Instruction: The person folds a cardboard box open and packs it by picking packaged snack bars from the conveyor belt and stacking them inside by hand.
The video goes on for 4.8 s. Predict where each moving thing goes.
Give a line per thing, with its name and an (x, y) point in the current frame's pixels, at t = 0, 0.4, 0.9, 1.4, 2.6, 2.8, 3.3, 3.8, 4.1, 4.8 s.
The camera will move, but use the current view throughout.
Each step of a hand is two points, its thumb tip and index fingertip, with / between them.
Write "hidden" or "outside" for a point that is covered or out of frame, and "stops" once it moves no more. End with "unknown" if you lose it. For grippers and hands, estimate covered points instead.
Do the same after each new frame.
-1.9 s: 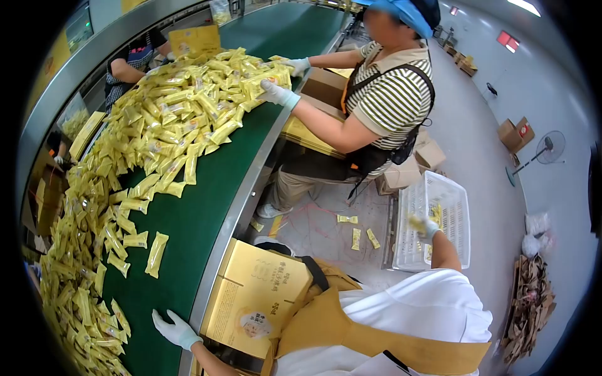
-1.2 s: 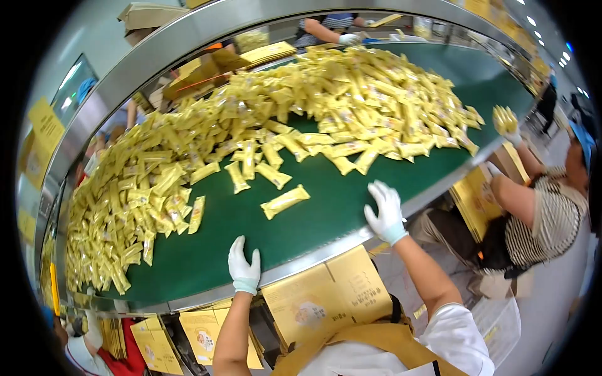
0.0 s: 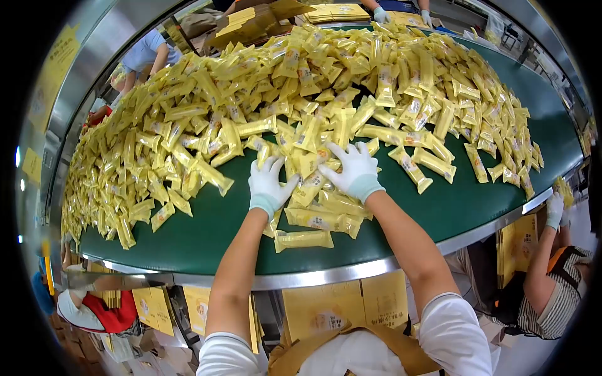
yellow cardboard box: (344, 306) (344, 306) (344, 308) (359, 349) (337, 351) (343, 349) (365, 329) (365, 335) (340, 319) (340, 315)
small heap of yellow snack bars: (315, 179) (321, 200) stops
left hand: (296, 179)/(283, 160) (273, 238)/(272, 229) (304, 299)/(280, 287) (256, 366)/(293, 358) (346, 343)/(349, 331) (350, 351)/(340, 328) (358, 369)/(362, 329) (308, 335)/(330, 320) (318, 307)/(321, 299) (305, 319)/(304, 304)
right hand: (322, 171)/(331, 146) (386, 221)/(389, 199) (386, 282)/(403, 269) (452, 307)/(448, 285) (380, 374)/(374, 333) (382, 352)/(416, 295) (429, 300)/(417, 277) (405, 345)/(438, 308) (356, 346)/(387, 311) (377, 312)/(382, 295)

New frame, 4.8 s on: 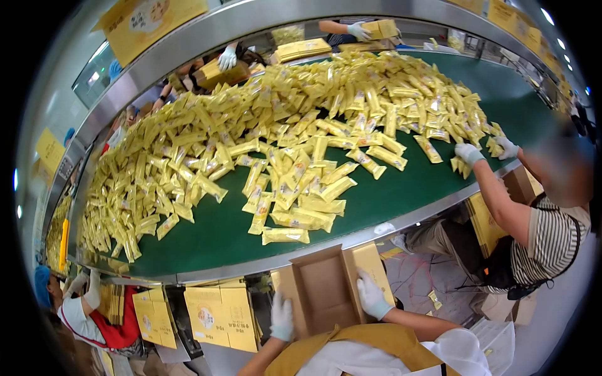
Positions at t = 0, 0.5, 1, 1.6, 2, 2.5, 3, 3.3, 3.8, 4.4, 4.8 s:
bunch of yellow snack bars: hidden hidden (295, 221) (265, 215) (276, 240) (305, 224) (277, 234) (278, 236) (258, 210) (268, 221) (238, 249)
bunch of yellow snack bars: hidden hidden hidden (374, 193) (337, 199) (318, 205) (334, 217) (338, 212) (336, 192) (351, 204) (341, 257)
left hand: (293, 296)/(291, 286) (308, 241)/(303, 210) (297, 233)/(293, 209) (269, 225)/(260, 209) (274, 250)/(272, 234) (297, 233)/(304, 219) (283, 251)/(272, 219) (283, 254)/(271, 219) (267, 223)/(250, 204) (280, 239)/(254, 202) (227, 253)/(243, 230)
right hand: (357, 283)/(359, 268) (327, 192)/(330, 172) (328, 192)/(342, 181) (369, 200)/(380, 192) (343, 209)/(342, 195) (321, 213)/(322, 202) (338, 232)/(332, 203) (351, 225)/(339, 198) (351, 201)/(334, 181) (353, 225)/(351, 181) (350, 286)/(327, 236)

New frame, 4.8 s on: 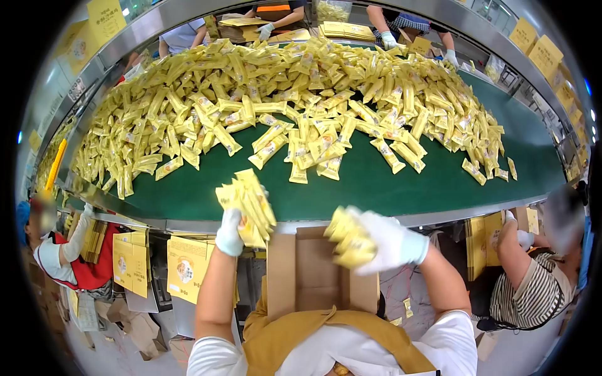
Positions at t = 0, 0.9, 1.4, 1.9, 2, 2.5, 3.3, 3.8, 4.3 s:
bunch of yellow snack bars: (247, 207) (314, 251) stops
bunch of yellow snack bars: (350, 239) (309, 298) (319, 290) stops
bunch of yellow snack bars: hidden hidden hidden hidden hidden (293, 191) (304, 185) (270, 155) (286, 177)
bunch of yellow snack bars: hidden hidden hidden hidden hidden (379, 188) (332, 180) (321, 167) (346, 185)
left hand: (238, 208)/(257, 187) (332, 265)/(337, 237) (315, 214)/(318, 210) (332, 176)/(326, 149) (322, 178)/(327, 154) (289, 206)/(294, 177) (300, 198)/(296, 180) (295, 155)/(285, 143) (293, 191)/(284, 161)
right hand: (357, 269)/(346, 214) (315, 312)/(314, 286) (354, 201)/(350, 200) (315, 144)/(321, 137) (325, 150)/(329, 138) (365, 196)/(380, 169) (345, 187)/(342, 173) (333, 163)/(328, 156) (340, 200)/(343, 173)

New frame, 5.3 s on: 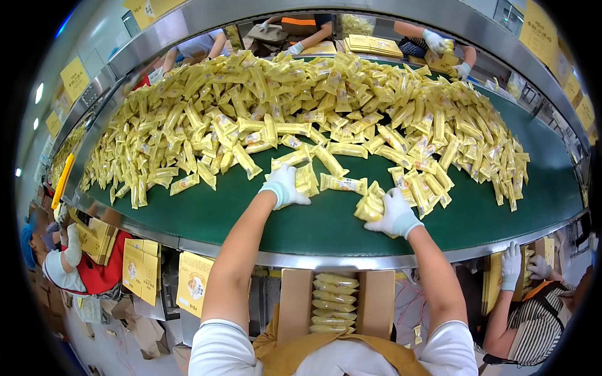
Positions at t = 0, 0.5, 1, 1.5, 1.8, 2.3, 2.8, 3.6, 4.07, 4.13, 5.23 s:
bunch of yellow snack bars: (303, 180) (302, 192) (267, 242) (345, 304) (347, 299) (345, 290) (336, 288) stops
bunch of yellow snack bars: (372, 204) (374, 223) (352, 297) (320, 329) (321, 333) (325, 331) (334, 322) stops
bunch of yellow snack bars: (420, 188) (420, 188) (420, 188) (420, 188) (420, 188) (420, 188) (413, 188) (380, 206) (375, 198) (376, 198) (383, 209)
left hand: (308, 204)/(293, 172) (311, 216)/(293, 170) (275, 272)/(270, 225) (342, 327)/(347, 272) (345, 313)/(350, 275) (330, 311)/(348, 279) (268, 235)/(254, 219) (269, 229)/(257, 218) stops
right hand: (368, 227)/(385, 201) (371, 246)/(389, 201) (358, 321)/(355, 266) (319, 330)/(309, 310) (331, 332)/(324, 316) (339, 334)/(340, 324) (401, 184)/(417, 172) (362, 227)/(371, 211) (384, 207)/(386, 200) (384, 207)/(385, 201) (376, 229)/(388, 198)

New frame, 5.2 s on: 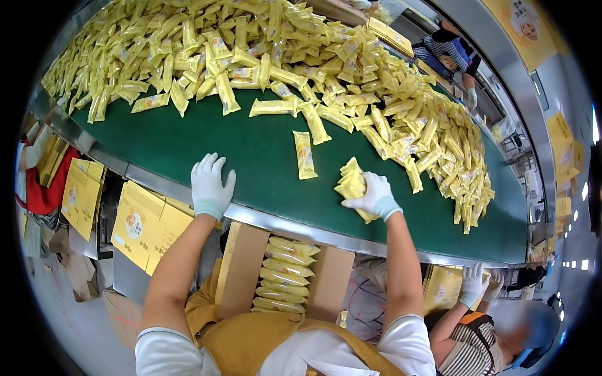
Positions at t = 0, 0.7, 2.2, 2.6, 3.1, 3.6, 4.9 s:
yellow cardboard box: (284, 274) (284, 274) (279, 282) (320, 250) (346, 197) outside hidden
bunch of yellow snack bars: (355, 188) (360, 218) hidden hidden hidden hidden hidden
right hand: (344, 206)/(363, 179) (345, 225)/(384, 196) (308, 259)/(312, 249) (374, 246)/(377, 242) (410, 242)/(405, 233) unknown

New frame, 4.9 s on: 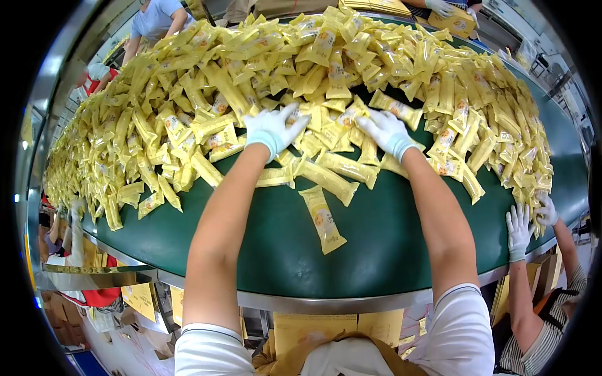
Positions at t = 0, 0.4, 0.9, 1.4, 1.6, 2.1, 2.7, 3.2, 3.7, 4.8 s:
yellow cardboard box: (337, 329) (337, 329) (337, 329) (337, 319) (335, 328) (371, 364) (353, 365) (343, 359) (349, 347) (336, 323)
small heap of yellow snack bars: (325, 136) (328, 191) (333, 219) stops
left hand: (306, 122)/(292, 106) (303, 177)/(290, 153) (277, 294)/(272, 273) (292, 310)/(269, 295) (282, 326)/(268, 305) outside outside outside outside/(364, 372) (311, 327)/(310, 316)
right hand: (357, 121)/(365, 112) (359, 180)/(368, 162) (407, 290)/(409, 283) (390, 309)/(401, 293) (399, 327)/(409, 301) (454, 362)/(471, 335) outside outside outside/(406, 341) outside/(391, 363)

